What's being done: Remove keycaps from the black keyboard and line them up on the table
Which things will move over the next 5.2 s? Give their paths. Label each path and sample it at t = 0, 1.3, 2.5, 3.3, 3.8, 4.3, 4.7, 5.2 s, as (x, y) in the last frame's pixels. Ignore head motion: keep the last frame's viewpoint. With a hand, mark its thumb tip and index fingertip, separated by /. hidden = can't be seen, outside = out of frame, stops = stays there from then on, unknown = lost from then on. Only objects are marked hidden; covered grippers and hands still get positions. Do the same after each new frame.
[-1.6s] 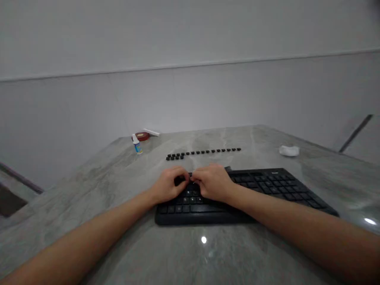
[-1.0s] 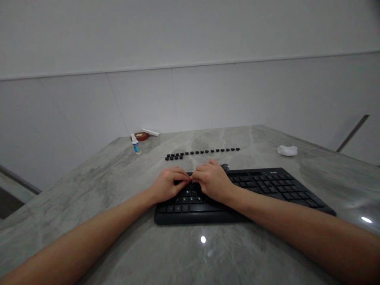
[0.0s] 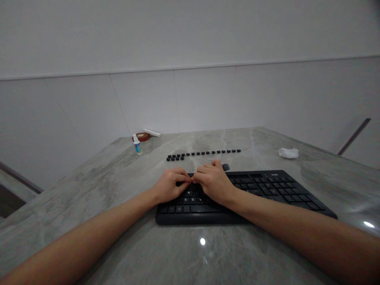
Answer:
black keycap puller tool: (225, 167) (229, 173) (225, 171) (220, 162) (220, 160) (218, 160) (217, 163) (225, 171)

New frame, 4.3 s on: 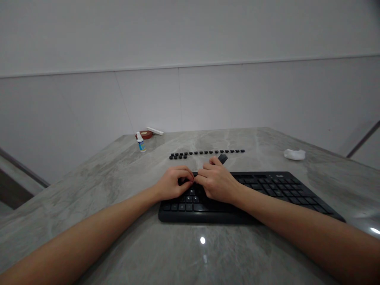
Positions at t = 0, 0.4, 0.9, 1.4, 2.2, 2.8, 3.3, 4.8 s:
black keycap puller tool: (222, 159) (221, 163) (228, 171) (227, 170) hidden hidden hidden (228, 158)
black keycap: hidden hidden hidden hidden (195, 174) (193, 175) (199, 171) (195, 158)
left hand: (192, 183)/(194, 185) (190, 180)/(193, 183) (193, 182)/(196, 184) (195, 183)/(199, 185) (190, 181)/(196, 181) (184, 179)/(190, 178) (192, 181)/(194, 179) (187, 171)/(188, 170)
right hand: (203, 180)/(202, 184) (200, 182)/(196, 183) (198, 181)/(197, 182) (198, 179)/(198, 183) (198, 177)/(197, 178) (198, 177)/(197, 177) (200, 172)/(199, 173) (198, 159)/(197, 158)

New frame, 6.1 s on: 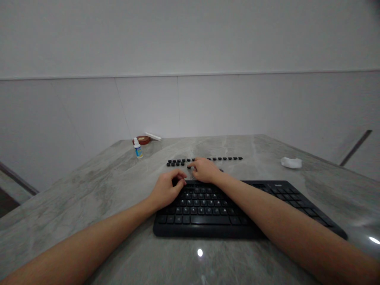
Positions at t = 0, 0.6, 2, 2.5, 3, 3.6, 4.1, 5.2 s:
left hand: (183, 181)/(187, 179) (182, 181)/(187, 179) (183, 181)/(187, 179) (183, 181)/(188, 179) (183, 181)/(187, 179) (182, 183)/(189, 181) (178, 189)/(192, 195) (177, 189)/(186, 195)
right hand: (194, 170)/(188, 167) (195, 169)/(188, 162) (195, 169)/(187, 162) (194, 170)/(187, 164) (194, 170)/(187, 164) (196, 161)/(190, 159) (204, 180)/(195, 178) (202, 193)/(195, 191)

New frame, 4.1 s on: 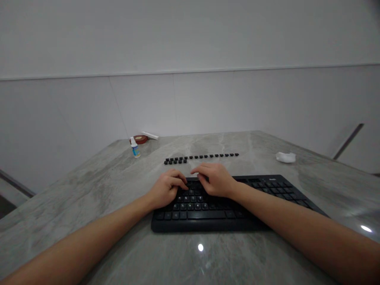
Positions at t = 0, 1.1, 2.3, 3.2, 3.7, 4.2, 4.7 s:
black keycap puller tool: hidden hidden (226, 165) (230, 176) (230, 173) (228, 174) (227, 174)
left hand: (175, 187)/(189, 192) (174, 187)/(183, 192) (193, 234)/(197, 185) (190, 188)/(191, 191) stops
right hand: (200, 177)/(192, 175) (199, 189)/(192, 188) (200, 185)/(200, 187) (198, 186)/(195, 188) (201, 185)/(197, 186) (200, 191)/(196, 189) (202, 191)/(195, 191)

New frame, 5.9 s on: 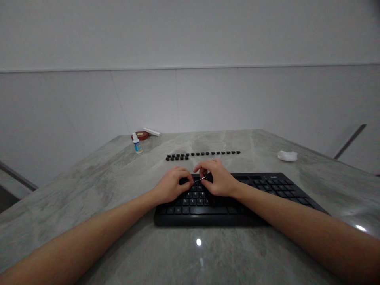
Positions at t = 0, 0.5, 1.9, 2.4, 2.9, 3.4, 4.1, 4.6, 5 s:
black keycap puller tool: (208, 177) (204, 179) (205, 162) (205, 162) (208, 161) (208, 163) (212, 164) (211, 163) (209, 162)
right hand: (205, 181)/(195, 174) (203, 162)/(207, 169) (199, 177)/(202, 169) (195, 175)/(200, 171) (197, 178)/(203, 170) (196, 182)/(196, 177) (195, 182)/(198, 184) (194, 179)/(198, 187) (193, 179)/(198, 186)

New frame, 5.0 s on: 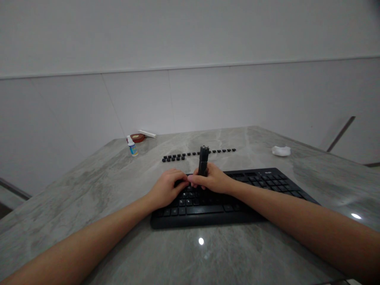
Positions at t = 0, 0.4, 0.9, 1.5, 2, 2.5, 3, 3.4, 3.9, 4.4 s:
black keycap puller tool: (203, 162) (201, 160) (200, 159) (198, 160) (198, 161) (202, 153) (204, 157) (201, 161) (200, 158) (200, 158)
left hand: (188, 183)/(189, 187) (187, 183)/(187, 185) (181, 184)/(190, 188) (181, 184)/(190, 188) (180, 184)/(188, 188) (180, 184)/(189, 189) (181, 184)/(189, 188) (185, 182)/(189, 184) (188, 182)/(191, 184) (189, 182)/(190, 184)
right hand: (188, 179)/(193, 187) (187, 176)/(193, 185) (188, 175)/(193, 184) (188, 177)/(197, 185) (188, 179)/(197, 187) (191, 165)/(198, 176) (191, 173)/(198, 182) (189, 180)/(198, 185) (189, 173)/(193, 183) (188, 171)/(193, 182)

